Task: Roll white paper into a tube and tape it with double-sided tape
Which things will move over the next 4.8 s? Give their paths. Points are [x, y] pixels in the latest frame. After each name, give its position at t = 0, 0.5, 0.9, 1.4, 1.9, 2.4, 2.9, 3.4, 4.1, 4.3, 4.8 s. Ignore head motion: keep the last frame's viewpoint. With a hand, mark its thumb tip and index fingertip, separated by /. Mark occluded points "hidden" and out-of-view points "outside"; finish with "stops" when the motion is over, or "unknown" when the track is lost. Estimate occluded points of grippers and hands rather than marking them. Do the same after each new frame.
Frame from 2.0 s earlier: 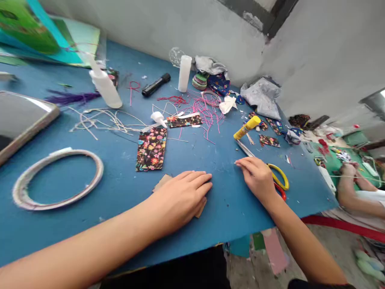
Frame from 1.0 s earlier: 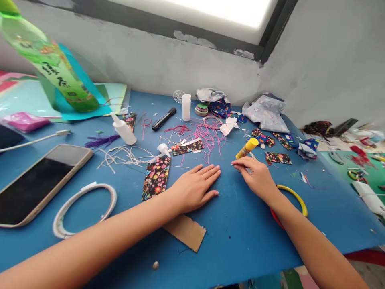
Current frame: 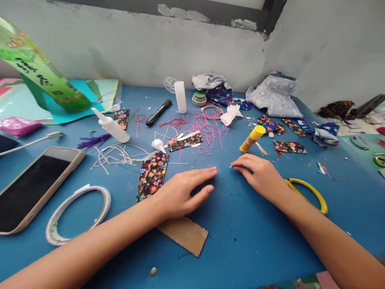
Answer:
thin white paper strip: [231, 167] [230, 166] [230, 165] [231, 164] [231, 164] [230, 164] [231, 187] [232, 187] [230, 188] [230, 186] [215, 188]
left hand: [213, 188]/[220, 173] [203, 158]/[205, 152] [203, 160]/[201, 161] [204, 160]/[201, 161] [203, 161]/[201, 162] [205, 171]/[210, 171] [206, 173]/[210, 173] [206, 174]/[210, 174] [207, 173]/[210, 175] [206, 174]/[209, 175] [214, 188]/[215, 188]
right hand: [237, 165]/[230, 167] [233, 163]/[228, 166] [231, 165]/[228, 166] [231, 163]/[227, 165] [232, 163]/[228, 166] [231, 164]/[225, 163] [231, 184]/[226, 187] [232, 186]/[227, 187] [232, 186]/[227, 188] [233, 183]/[228, 186] [219, 184]/[215, 186]

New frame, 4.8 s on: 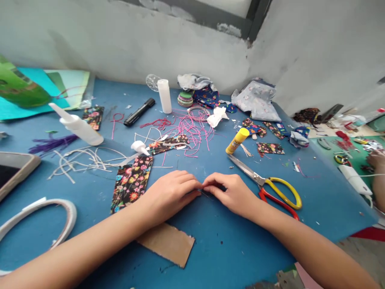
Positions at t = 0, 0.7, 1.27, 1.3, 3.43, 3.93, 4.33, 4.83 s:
thin white paper strip: [202, 190] hidden hidden hidden [65, 252] [65, 252] [65, 252] [125, 273]
left hand: [200, 192]/[201, 191] [198, 195]/[207, 198] outside outside unknown
right hand: [205, 187]/[201, 189] [260, 163]/[258, 166] [171, 167]/[172, 168] [168, 165]/[169, 165] unknown

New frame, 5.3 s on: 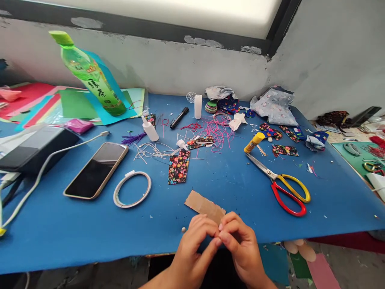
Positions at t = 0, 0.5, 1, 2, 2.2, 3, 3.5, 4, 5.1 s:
thin white paper strip: [218, 234] [250, 191] [247, 189] stops
left hand: [220, 238]/[221, 242] [214, 222]/[220, 222] [205, 199]/[211, 201] [205, 202]/[211, 204] stops
right hand: [221, 232]/[220, 240] [252, 196]/[250, 198] [250, 190]/[249, 195] stops

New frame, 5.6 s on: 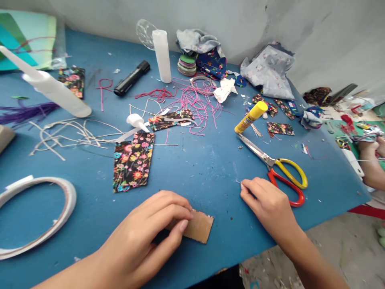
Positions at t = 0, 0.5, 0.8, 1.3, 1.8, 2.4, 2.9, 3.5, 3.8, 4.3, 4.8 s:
thin white paper strip: [239, 182] [238, 182] [238, 181] [238, 182] [237, 180] [245, 182] [239, 168] [237, 160] [237, 159] [244, 165] [236, 180]
right hand: [247, 188]/[240, 191] [245, 187]/[240, 193] [245, 188]/[240, 193] [244, 187]/[240, 193] [243, 186]/[239, 189] [251, 174]/[258, 173] [249, 176]/[244, 167] [243, 201]/[234, 177] [235, 202]/[227, 174] [244, 204]/[235, 177] [245, 180]/[236, 182]

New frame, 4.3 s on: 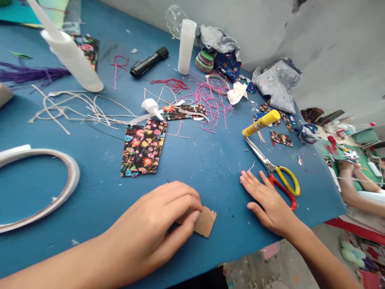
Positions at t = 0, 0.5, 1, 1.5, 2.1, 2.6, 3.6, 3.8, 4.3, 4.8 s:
thin white paper strip: [251, 168] [241, 181] [240, 181] stops
right hand: [246, 205]/[242, 178] [250, 182]/[241, 182] [251, 181]/[237, 183] [248, 180]/[237, 182] [249, 178]/[240, 177] [251, 178]/[241, 181] [253, 177]/[239, 177] [250, 177]/[239, 178] [251, 176]/[241, 178] [250, 180]/[239, 179]

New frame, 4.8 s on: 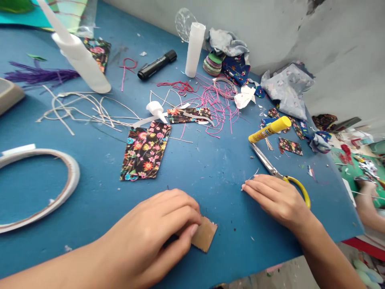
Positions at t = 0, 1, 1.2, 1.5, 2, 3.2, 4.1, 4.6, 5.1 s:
left hand: [191, 224]/[203, 231] [191, 224]/[202, 229] [191, 224]/[201, 230] [190, 225]/[201, 230] [191, 223]/[200, 230] [194, 218]/[204, 224] [242, 186]/[240, 188] stops
right hand: [255, 192]/[243, 190] [254, 189]/[244, 186] [257, 187]/[246, 185] [260, 185]/[247, 185] [253, 186]/[242, 186] stops

